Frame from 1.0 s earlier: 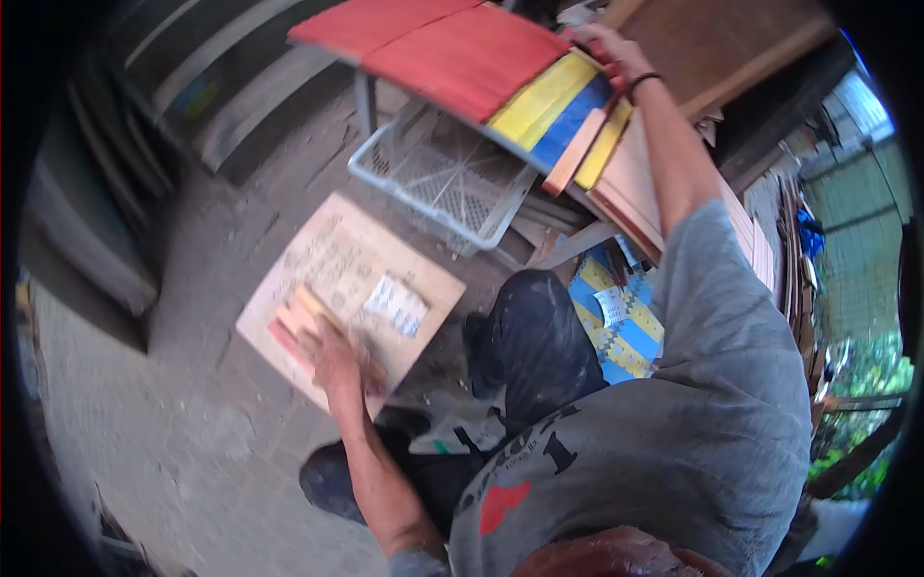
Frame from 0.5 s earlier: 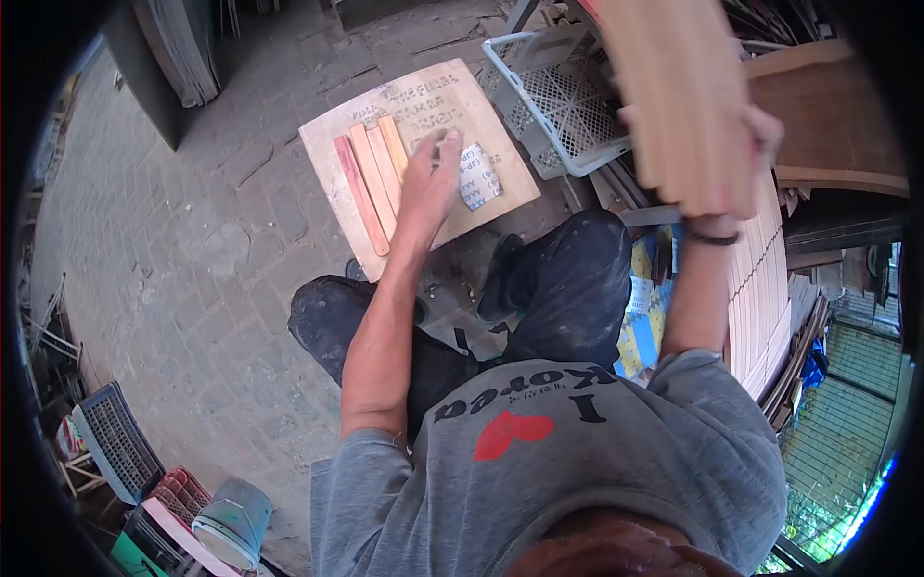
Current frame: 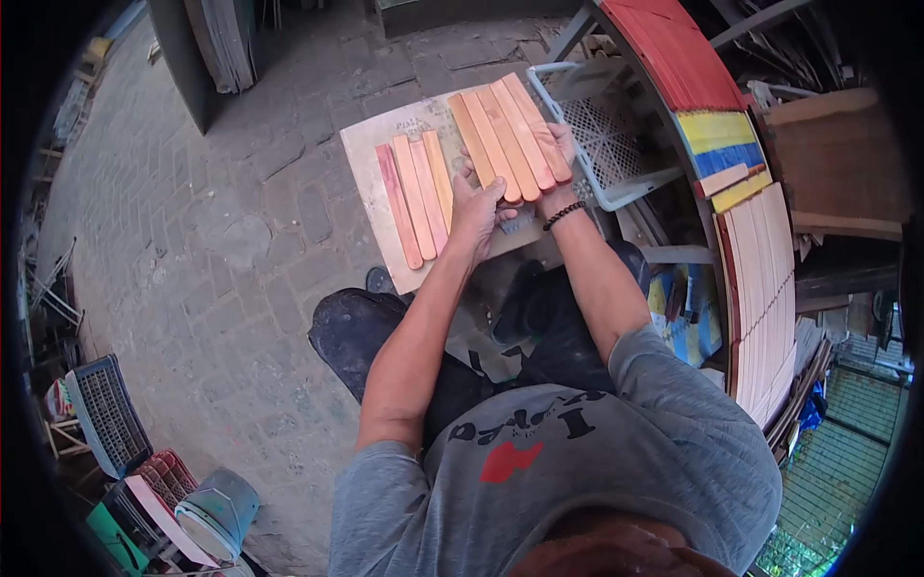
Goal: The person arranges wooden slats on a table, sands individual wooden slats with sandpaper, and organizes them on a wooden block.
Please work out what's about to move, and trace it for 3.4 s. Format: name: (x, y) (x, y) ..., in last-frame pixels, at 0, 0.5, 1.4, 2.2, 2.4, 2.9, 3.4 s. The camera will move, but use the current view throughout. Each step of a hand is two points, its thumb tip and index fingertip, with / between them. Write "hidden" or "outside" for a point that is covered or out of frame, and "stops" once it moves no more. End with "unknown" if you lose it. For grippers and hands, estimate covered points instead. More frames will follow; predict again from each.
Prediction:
bunch of pale pink and orange wooden slats: (508, 138) (485, 131) stops
white printed piece of sandpaper: (515, 203) (515, 203) (516, 202) (554, 184) (492, 169) (480, 197) (480, 197)
small bunch of red and tan wooden slats: (416, 196) (416, 196) (416, 196) (425, 201) (429, 204) (440, 209) (440, 209)
left hand: (502, 175)/(484, 162) (481, 167)/(464, 165) (492, 177)/(470, 158) (442, 176)/(416, 168) (423, 166)/(401, 152) (451, 158)/(430, 149) (463, 178)/(444, 168)
right hand: (547, 122)/(492, 111) (519, 128)/(507, 132) (506, 211)/(530, 188) (546, 222)/(556, 215) (492, 220)/(499, 210) (653, 231)/(637, 237) (708, 183)/(687, 176)

